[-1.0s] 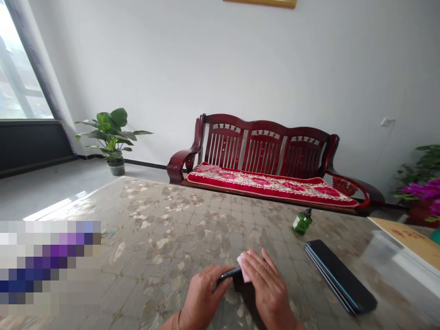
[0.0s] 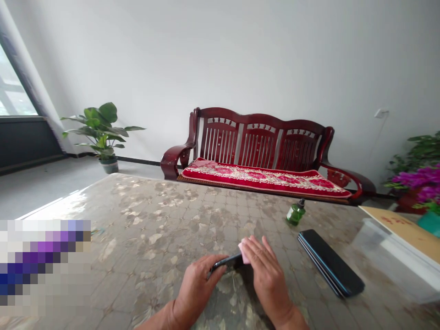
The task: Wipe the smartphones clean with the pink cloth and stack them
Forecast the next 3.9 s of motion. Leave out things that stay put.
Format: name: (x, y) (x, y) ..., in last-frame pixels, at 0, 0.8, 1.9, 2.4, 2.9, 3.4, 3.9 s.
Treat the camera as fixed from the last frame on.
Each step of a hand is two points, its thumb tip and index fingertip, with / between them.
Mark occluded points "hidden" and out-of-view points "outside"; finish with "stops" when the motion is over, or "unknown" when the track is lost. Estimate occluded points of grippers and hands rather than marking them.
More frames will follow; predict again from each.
teal-backed smartphone: (233, 260) (240, 257) (238, 252) (242, 263) (242, 271) (239, 262) (243, 265)
small pink cloth: (245, 251) (226, 256) (265, 244) (258, 241) (246, 241) (235, 232) (252, 223)
left hand: (224, 267)/(229, 262) (225, 264)/(230, 261) (223, 259)/(227, 255) (234, 296)/(241, 278) (240, 313)/(249, 290) (237, 302)/(249, 291) (241, 302)/(250, 293)
right hand: (252, 259)/(240, 246) (238, 267)/(227, 251) (269, 245)/(262, 238) (262, 242)/(256, 237) (254, 246)/(240, 237) (243, 235)/(230, 231) (258, 229)/(247, 221)

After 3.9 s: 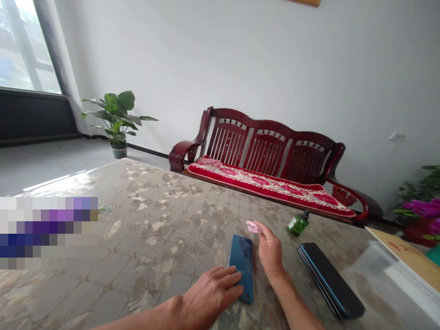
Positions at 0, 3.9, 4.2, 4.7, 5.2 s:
teal-backed smartphone: (241, 267) hidden (240, 267) (241, 265) (241, 257)
small pink cloth: (254, 226) (233, 254) (238, 245) (239, 275) (250, 270)
right hand: (259, 234)/(249, 224) (242, 265)/(227, 248) (247, 257)/(233, 242) (247, 296)/(231, 271) (260, 285)/(243, 264)

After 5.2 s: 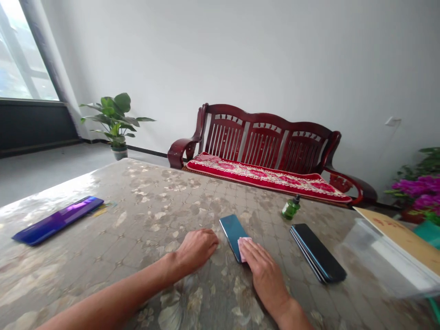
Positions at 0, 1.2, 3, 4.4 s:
teal-backed smartphone: (236, 237) (234, 234) hidden (229, 228)
small pink cloth: (244, 247) (249, 243) (232, 221) (240, 222)
left hand: (215, 243)/(217, 250) (223, 244)/(226, 228) unknown
right hand: (253, 260)/(237, 243) (258, 255)/(242, 238) (237, 229)/(226, 219) (250, 231)/(238, 218)

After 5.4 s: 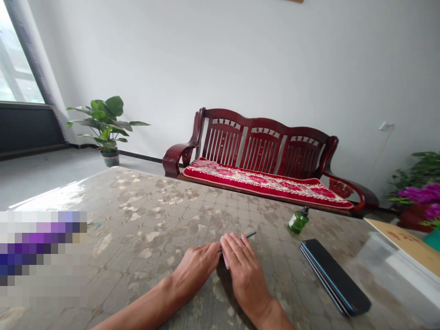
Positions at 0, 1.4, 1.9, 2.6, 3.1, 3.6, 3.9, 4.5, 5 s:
small pink cloth: (226, 256) (247, 241) (252, 240) (245, 240) (232, 242) (232, 243) (249, 234) (255, 232) (265, 238)
left hand: (219, 255)/(222, 260) (214, 245)/(217, 245) (221, 240)/(220, 248) (224, 242)/(227, 246) (220, 240)/(226, 244) (220, 239)/(226, 243) (222, 237)/(226, 239) stops
right hand: (233, 257)/(222, 240) (252, 246)/(243, 231) (256, 243)/(249, 229) (252, 244)/(241, 232) (240, 246)/(230, 230) (239, 245)/(230, 229) (254, 239)/(245, 225) (258, 235)/(252, 223) (263, 234)/(258, 228)

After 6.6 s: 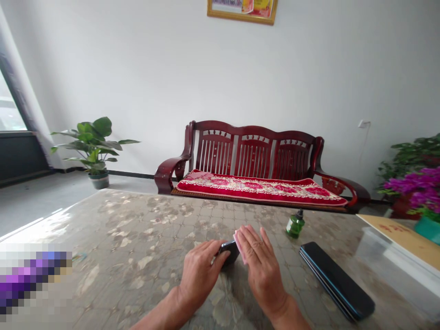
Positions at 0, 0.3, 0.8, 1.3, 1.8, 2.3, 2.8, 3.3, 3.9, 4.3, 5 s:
small pink cloth: (240, 247) (229, 255) (233, 250) (248, 247) (233, 255) (230, 258) (225, 260) (232, 255) (237, 251) (247, 244) (257, 239)
left hand: (225, 249)/(225, 252) (226, 251)/(223, 259) (225, 249)/(225, 253) (224, 252)/(224, 253) (225, 260)/(225, 261) (221, 262)/(221, 267) (220, 262)/(222, 264) (220, 260)/(221, 264) stops
right hand: (245, 253)/(236, 236) (238, 260)/(227, 243) (241, 255)/(231, 238) (250, 247)/(241, 235) (242, 256)/(229, 243) (236, 260)/(226, 247) (232, 264)/(222, 248) (238, 261)/(227, 244) (242, 256)/(232, 240) (251, 250)/(241, 234) (259, 241)/(253, 232)

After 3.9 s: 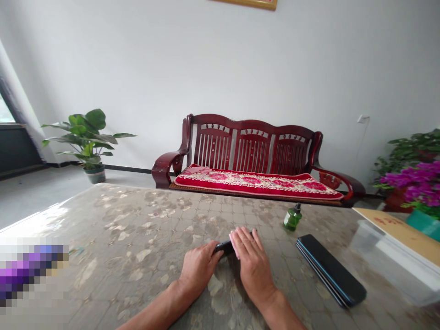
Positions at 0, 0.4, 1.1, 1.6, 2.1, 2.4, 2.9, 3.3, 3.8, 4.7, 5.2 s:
teal-backed smartphone: (232, 245) (233, 245) (233, 244) (235, 242) (231, 245) (230, 245) (228, 247) (226, 259) (225, 263) (229, 267) (230, 267)
small pink cloth: (235, 244) (245, 237) (255, 232) (260, 231) (239, 237) (240, 237) (249, 230) (246, 238) (233, 252) (231, 255) (230, 251)
left hand: (219, 252)/(218, 256) (217, 251)/(216, 255) (217, 252)/(217, 255) (217, 253)/(218, 253) (224, 250)/(224, 251) (223, 249)/(224, 251) (222, 244)/(220, 255) (227, 248)/(230, 244) (221, 256)/(222, 239) (220, 299)/(227, 264) (220, 292)/(224, 270)
right hand: (241, 249)/(231, 233) (249, 242)/(240, 227) (257, 234)/(252, 225) (260, 231)/(252, 225) (246, 240)/(238, 226) (246, 241)/(239, 226) (253, 236)/(246, 219) (251, 242)/(242, 227) (237, 254)/(227, 244) (234, 257)/(226, 250) (233, 255)/(225, 248)

